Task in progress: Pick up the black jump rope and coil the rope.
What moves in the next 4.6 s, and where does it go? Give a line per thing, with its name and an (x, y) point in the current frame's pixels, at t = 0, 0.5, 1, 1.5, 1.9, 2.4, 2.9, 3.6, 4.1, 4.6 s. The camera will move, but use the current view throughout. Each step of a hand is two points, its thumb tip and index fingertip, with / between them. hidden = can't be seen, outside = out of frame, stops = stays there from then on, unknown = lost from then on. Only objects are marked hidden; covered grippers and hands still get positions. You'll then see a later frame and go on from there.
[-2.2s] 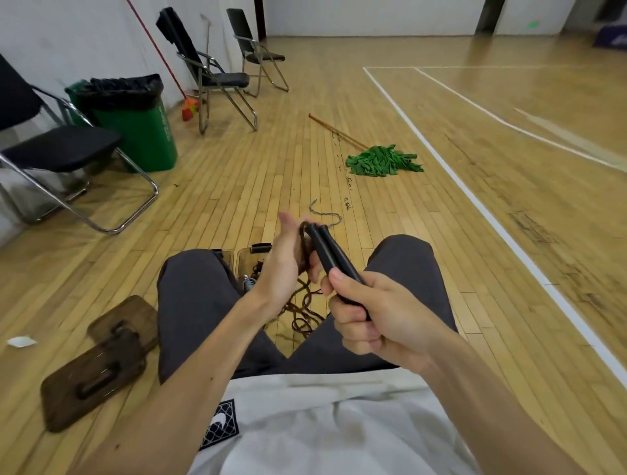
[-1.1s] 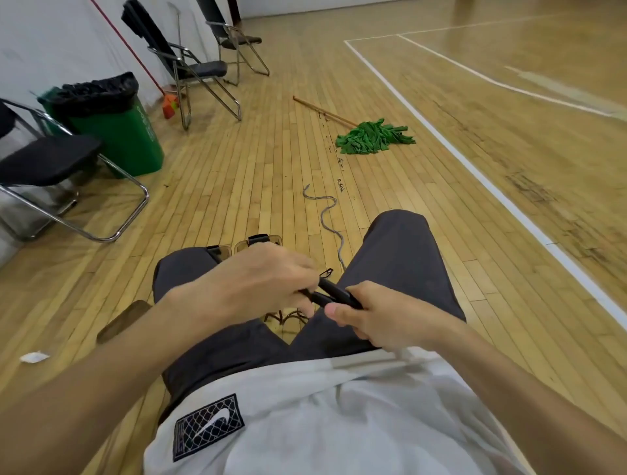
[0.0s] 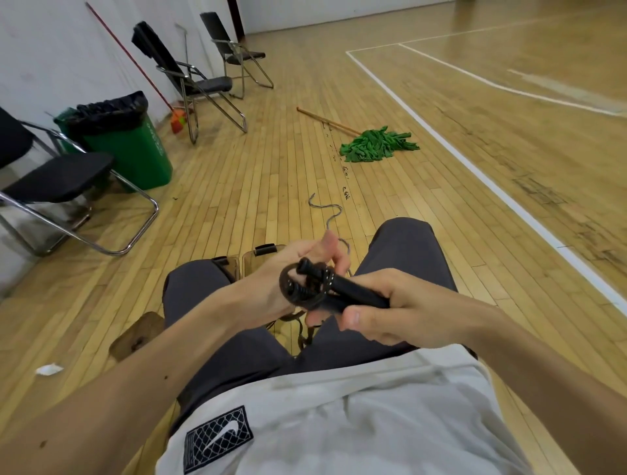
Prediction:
black jump rope: (329, 288) (374, 209) (362, 241) (351, 273) (339, 298) (333, 299) (337, 249) (359, 241) (353, 256) (336, 295)
left hand: (338, 236)/(345, 279) (340, 256)/(334, 303) (347, 285)/(322, 308) (343, 274)/(327, 272) (347, 258)/(340, 264) (335, 252)/(336, 260) (326, 247)/(337, 268) (336, 265)/(337, 291) (343, 268)/(321, 277) (357, 252)/(349, 251)
right hand: (336, 317)/(332, 328) (374, 234)/(372, 255) (360, 256)/(374, 271) (343, 286)/(362, 295) (340, 315)/(371, 318) (337, 321)/(365, 325) (338, 285)/(352, 290) (357, 264)/(365, 272) (350, 277)/(360, 288) (341, 312)/(359, 326)

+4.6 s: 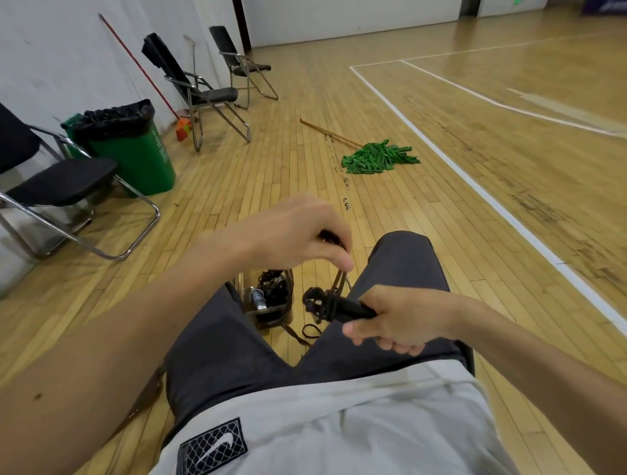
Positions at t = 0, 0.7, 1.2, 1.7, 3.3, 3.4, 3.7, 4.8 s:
black jump rope: (335, 307) (323, 291) (341, 244) (359, 228) (327, 277) (327, 273) (337, 245) (334, 290)
left hand: (356, 265)/(349, 263) (350, 247)/(345, 251) (330, 240)/(324, 270) (344, 286)/(341, 296) (356, 249)/(361, 271) unknown
right hand: (339, 324)/(357, 338) (319, 302)/(354, 334) (343, 247)/(363, 289) (360, 223)/(371, 265) (339, 269)/(364, 317) (337, 265)/(363, 315) (347, 234)/(365, 292) (342, 253)/(366, 307)

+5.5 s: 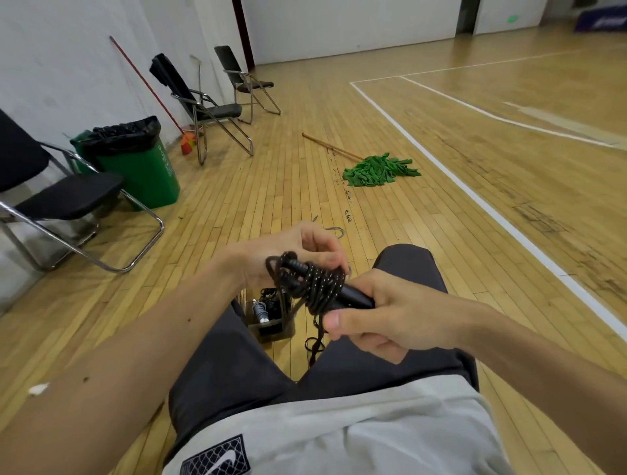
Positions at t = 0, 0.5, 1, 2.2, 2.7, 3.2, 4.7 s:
black jump rope: (319, 287) (346, 228) (353, 228) (339, 279) (323, 294) (336, 251) (362, 226)
left hand: (351, 265)/(352, 280) (336, 245)/(344, 269) (340, 247)/(351, 274) (363, 258)/(363, 252) (366, 265)/(366, 271) (326, 263)/(327, 268) (346, 270)/(327, 292)
right hand: (320, 326)/(350, 333) (337, 260)/(343, 276) (347, 255)/(343, 273) (339, 302)/(357, 300) (332, 327)/(357, 336) (339, 303)/(337, 303) (362, 246)/(369, 260)

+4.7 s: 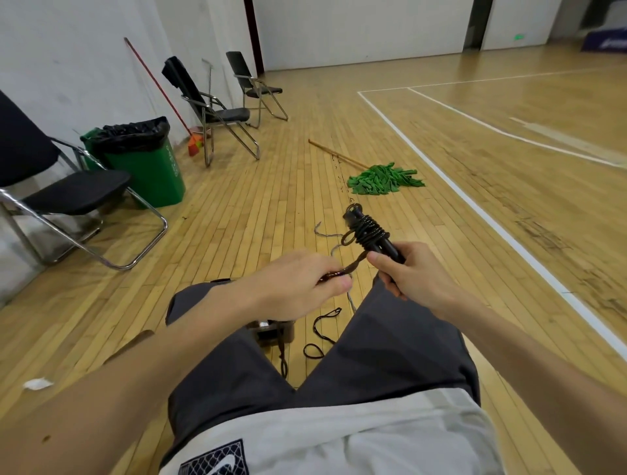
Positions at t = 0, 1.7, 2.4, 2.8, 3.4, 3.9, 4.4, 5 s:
black jump rope: (370, 235) (331, 231) (349, 241) (352, 249) (327, 293) (319, 279) (336, 232) (361, 229)
left hand: (353, 278)/(333, 299) (332, 254)/(325, 277) (345, 282)/(346, 289) (343, 280)/(334, 290) (365, 279)/(348, 262) (364, 265)/(356, 280) (336, 251)/(352, 262) (352, 267)/(363, 274)
right hand: (369, 255)/(376, 269) (338, 270)/(343, 278) (354, 264)/(364, 274) (356, 270)/(369, 281) (340, 313)/(373, 327) (334, 309)/(363, 325) (341, 266)/(330, 273) (362, 250)/(365, 266)

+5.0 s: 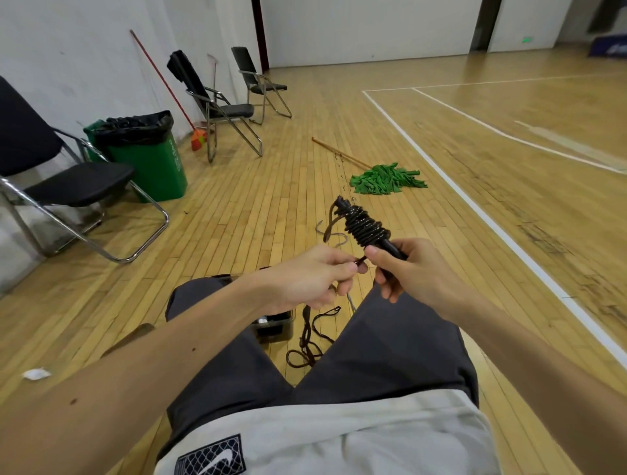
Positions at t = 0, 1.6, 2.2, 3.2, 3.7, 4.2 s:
black jump rope: (364, 228) (328, 239) (354, 243) (321, 300) (328, 253) (352, 213)
left hand: (354, 266)/(365, 273) (347, 254)/(341, 263) (356, 285)/(359, 288) (357, 291)/(347, 273) unknown
right hand: (365, 249)/(367, 265) (350, 243)/(351, 283) (359, 244)/(367, 276) (333, 309)/(368, 325) (352, 255)/(362, 296) (373, 207)/(372, 260)

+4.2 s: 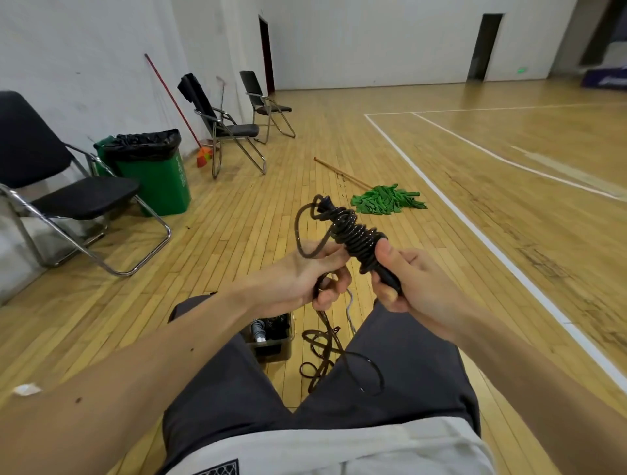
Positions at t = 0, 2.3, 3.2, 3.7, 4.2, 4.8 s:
black jump rope: (356, 238) (335, 308) (370, 219) (372, 231) (357, 275) (347, 315)
left hand: (351, 255)/(362, 270) (364, 268)/(324, 249) (357, 284)/(351, 288) (346, 285)/(341, 282) (361, 256)/(343, 264) (411, 255)/(386, 269)
right hand: (375, 234)/(374, 284) (362, 309)/(379, 334) (370, 252)/(393, 264) (369, 254)/(382, 266) (363, 300)/(388, 304) (384, 351)/(413, 342)

